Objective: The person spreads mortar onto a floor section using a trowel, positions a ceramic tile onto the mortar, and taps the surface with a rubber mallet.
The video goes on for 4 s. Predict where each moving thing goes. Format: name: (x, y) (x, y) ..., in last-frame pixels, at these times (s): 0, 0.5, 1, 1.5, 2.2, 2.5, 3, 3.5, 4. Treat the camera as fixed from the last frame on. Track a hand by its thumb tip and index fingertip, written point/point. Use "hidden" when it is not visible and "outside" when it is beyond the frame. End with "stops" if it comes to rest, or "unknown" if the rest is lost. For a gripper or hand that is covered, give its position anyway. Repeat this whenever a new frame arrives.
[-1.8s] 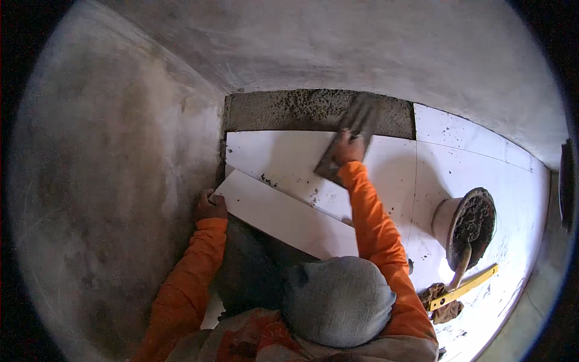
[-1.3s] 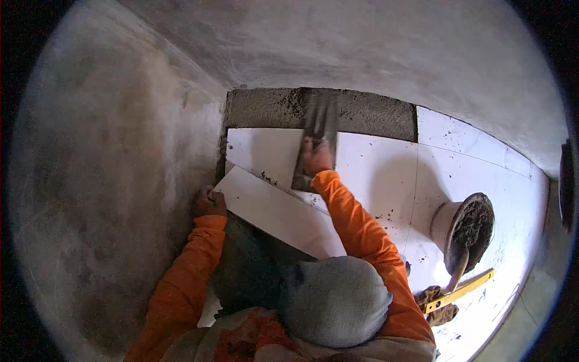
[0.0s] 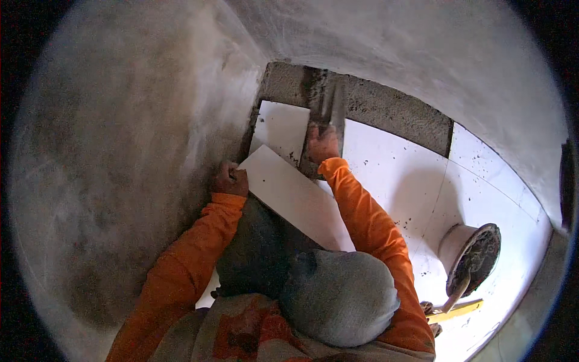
long rectangular plastering trowel: (325, 127) (312, 121) (287, 126) (307, 118) (300, 123) (301, 121) (301, 118) (294, 116) (302, 116)
left hand: (243, 168)/(235, 164) (235, 197)/(230, 194) (241, 203)/(235, 200) (241, 201)/(236, 196) (243, 202)/(237, 196) (243, 202)/(238, 198) (245, 202)/(239, 198) (242, 201)/(239, 197) (247, 204)/(242, 200)
right hand: (319, 124)/(330, 127) (301, 117)/(314, 123) (280, 124)/(299, 125) (296, 113)/(310, 120) (286, 121)/(299, 121) (287, 120)/(303, 125) (287, 114)/(300, 120) (278, 110)/(294, 111) (285, 118)/(300, 110)

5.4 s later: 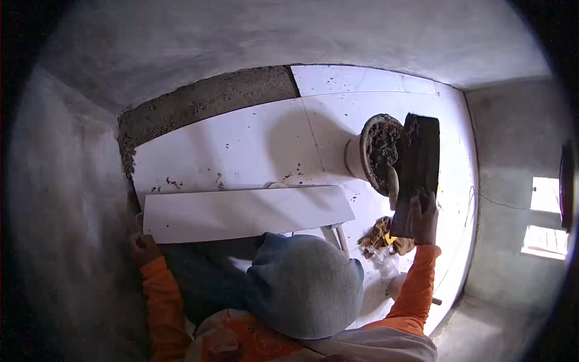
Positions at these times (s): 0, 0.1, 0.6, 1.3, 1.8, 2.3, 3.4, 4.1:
long rectangular plastering trowel: (418, 175) (424, 186) (240, 141) (159, 135) (208, 119) (418, 169) (174, 121) (166, 107)
long white ceramic tile: (251, 213) (253, 214) (226, 213) (207, 214) (218, 210) (247, 209) (203, 209) (195, 208)
left hand: (146, 237)/(143, 234) (145, 235)/(142, 233) (152, 232)/(150, 232) (158, 235)/(152, 234) (152, 235)/(148, 233) (146, 229)/(144, 231) (157, 234)/(152, 232) (156, 235)/(153, 234)
right hand: (413, 198)/(419, 192) (411, 204)/(421, 203) (257, 146)/(264, 125) (170, 141)/(171, 122) (239, 125)/(243, 111) (415, 189)/(424, 187) (174, 123)/(183, 110) (168, 108)/(172, 95)

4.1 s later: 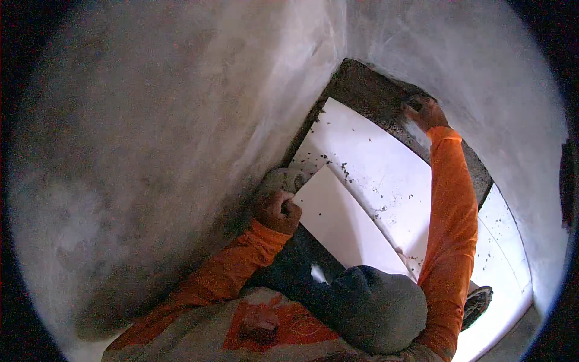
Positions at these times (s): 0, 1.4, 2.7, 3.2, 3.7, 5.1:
long rectangular plastering trowel: (398, 102) (483, 298) (385, 105) (371, 147) (372, 156) (389, 113)
long white ceramic tile: (349, 224) (362, 243) (348, 228) stops
left hand: (292, 203)/(290, 198) (290, 191)/(285, 183) (293, 199)/(289, 192) stops
right hand: (401, 108)/(409, 98) (464, 322)/(471, 321) (393, 121)/(405, 110) (365, 156)/(379, 146) (378, 177)/(387, 159) (391, 137)/(396, 115)

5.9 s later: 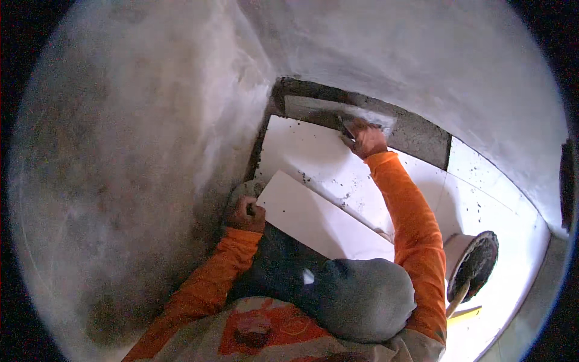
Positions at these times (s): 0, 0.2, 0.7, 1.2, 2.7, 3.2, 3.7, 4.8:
long rectangular plastering trowel: (340, 115) (363, 124) (400, 133) (411, 121) (433, 193) (472, 290) (468, 285) (468, 285)
long white ceramic tile: (324, 223) (328, 227) (334, 237) (333, 237) (344, 234) (349, 239) (350, 240) (344, 224)
left hand: (259, 206)/(255, 200) (255, 207)/(250, 201) (244, 204)/(241, 198) (244, 201)/(242, 198) (254, 200)/(250, 196) (256, 199)/(249, 193) (252, 198)/(245, 192) (231, 176)/(229, 173)
right hand: (345, 135)/(349, 120) (368, 146)/(368, 128) (411, 151)/(417, 134) (416, 143)/(421, 129) (440, 199)/(442, 201) (475, 299)/(476, 301) (417, 303)/(424, 311) (427, 270)/(420, 278)

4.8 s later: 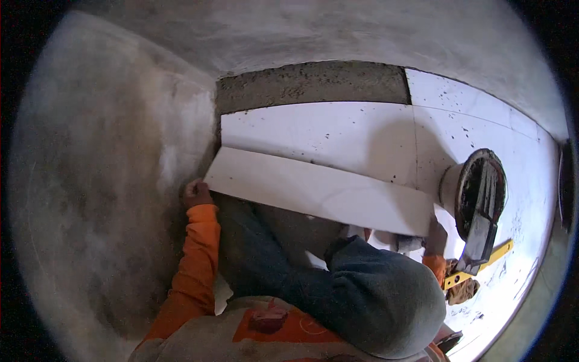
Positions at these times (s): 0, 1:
long white ceramic tile: (322, 192) (325, 91)
left hand: (205, 180)/(205, 178) (220, 123)/(208, 123)
right hand: (434, 217)/(429, 228) (401, 91)/(415, 95)

